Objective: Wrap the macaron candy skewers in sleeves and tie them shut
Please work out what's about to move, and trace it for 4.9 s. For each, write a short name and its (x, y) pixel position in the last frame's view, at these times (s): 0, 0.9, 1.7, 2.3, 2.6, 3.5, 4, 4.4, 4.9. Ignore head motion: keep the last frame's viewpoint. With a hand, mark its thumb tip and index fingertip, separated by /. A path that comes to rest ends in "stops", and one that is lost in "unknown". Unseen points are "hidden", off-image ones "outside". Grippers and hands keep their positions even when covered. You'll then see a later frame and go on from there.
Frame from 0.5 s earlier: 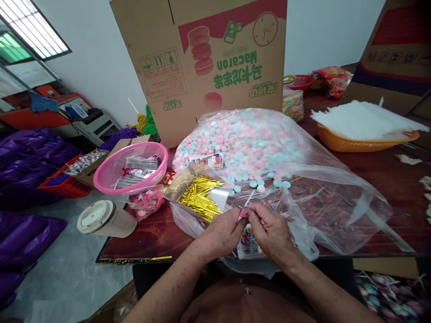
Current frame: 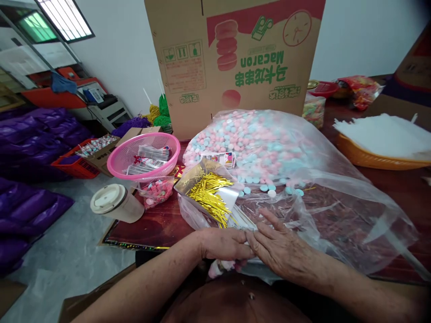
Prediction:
sleeved macaron candy skewer: (222, 266) (185, 246) (200, 217) (208, 225) (217, 233) (224, 255) (229, 244) (226, 237) (229, 240)
gold twist tie: hidden hidden (213, 196) (214, 209) (222, 214) (231, 222) (234, 215) (231, 210) (235, 214)
left hand: (259, 257)/(250, 272) (190, 224)/(190, 226) (205, 198)/(205, 198) (216, 202)/(216, 205) (224, 213)/(228, 215) (236, 231)/(236, 225) (237, 220)/(235, 220) (235, 212)/(230, 214) (237, 217)/(233, 217)
right hand: (260, 250)/(245, 247) (216, 205)/(216, 209) (218, 197)/(219, 201) (218, 209)/(208, 205) (223, 213)/(223, 187) (230, 231)/(223, 229) (233, 215)/(239, 223) (261, 204)/(258, 209) (235, 216)/(239, 226)

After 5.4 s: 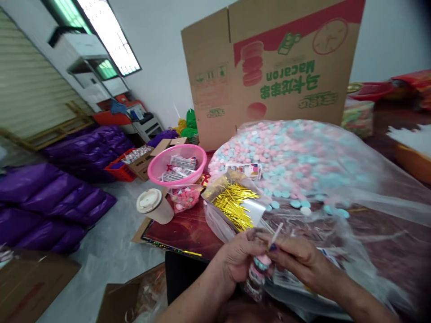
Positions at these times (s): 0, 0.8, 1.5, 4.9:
sleeved macaron candy skewer: (259, 272) (252, 264) (270, 227) hidden
left hand: (267, 250)/(272, 240) (260, 226)/(256, 230) (245, 210)/(260, 213) unknown
right hand: (266, 252)/(256, 251) (264, 238)/(260, 244) (280, 230)/(279, 238) unknown

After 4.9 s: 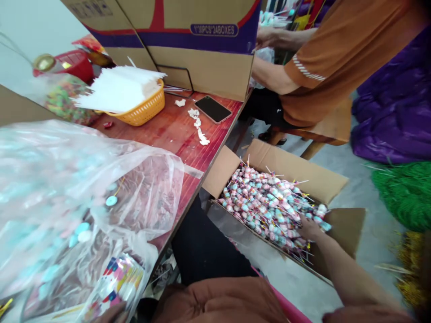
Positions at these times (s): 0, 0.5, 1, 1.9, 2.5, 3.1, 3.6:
stack of printed candy sleeves: (114, 287) (114, 287) (114, 287) outside (79, 321) outside outside
foil bag of gold twist ties: (7, 307) (7, 307) (7, 307) (7, 307) outside outside outside

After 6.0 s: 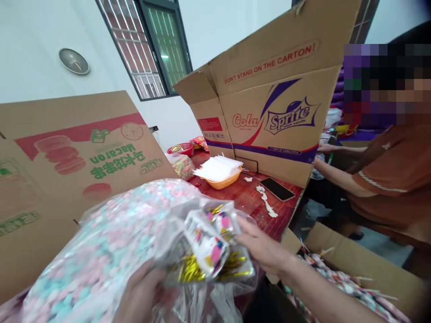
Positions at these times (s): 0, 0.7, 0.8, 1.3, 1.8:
stack of printed candy sleeves: (205, 240) (245, 193) (241, 194) stops
foil bag of gold twist ties: (205, 249) (241, 196) stops
large clear bag of pastel candies: (108, 251) (108, 251) (108, 251) (108, 251) (133, 271)
right hand: (228, 238)/(219, 222) (250, 202)/(250, 202) (249, 205)/(249, 206) (266, 218)/(262, 214) (216, 228)/(218, 215)

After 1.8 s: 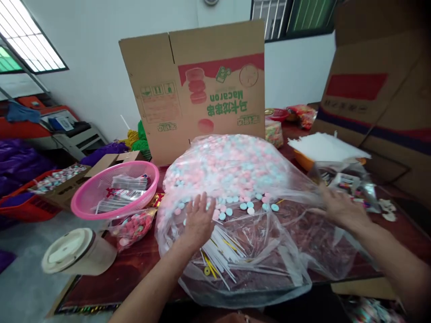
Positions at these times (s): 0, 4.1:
large clear bag of pastel candies: (229, 187) (225, 195)
left hand: (210, 222)/(213, 202) (195, 182)/(193, 168)

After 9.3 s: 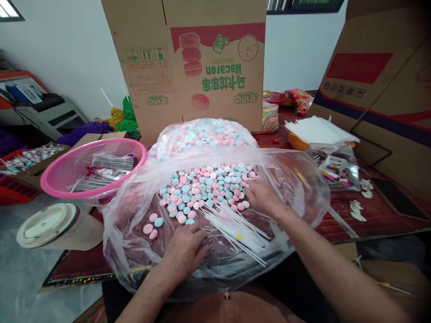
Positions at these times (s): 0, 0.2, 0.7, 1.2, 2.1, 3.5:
left hand: (210, 248)/(209, 243) (222, 243)/(223, 234) (170, 233)/(162, 218) (266, 256)/(251, 217) (253, 183)/(251, 189) (162, 228)/(158, 218)
right hand: (244, 196)/(243, 191) (267, 186)/(264, 180) (261, 206)/(260, 207) (305, 206)/(307, 198) (294, 223)/(285, 222) (251, 187)/(248, 187)

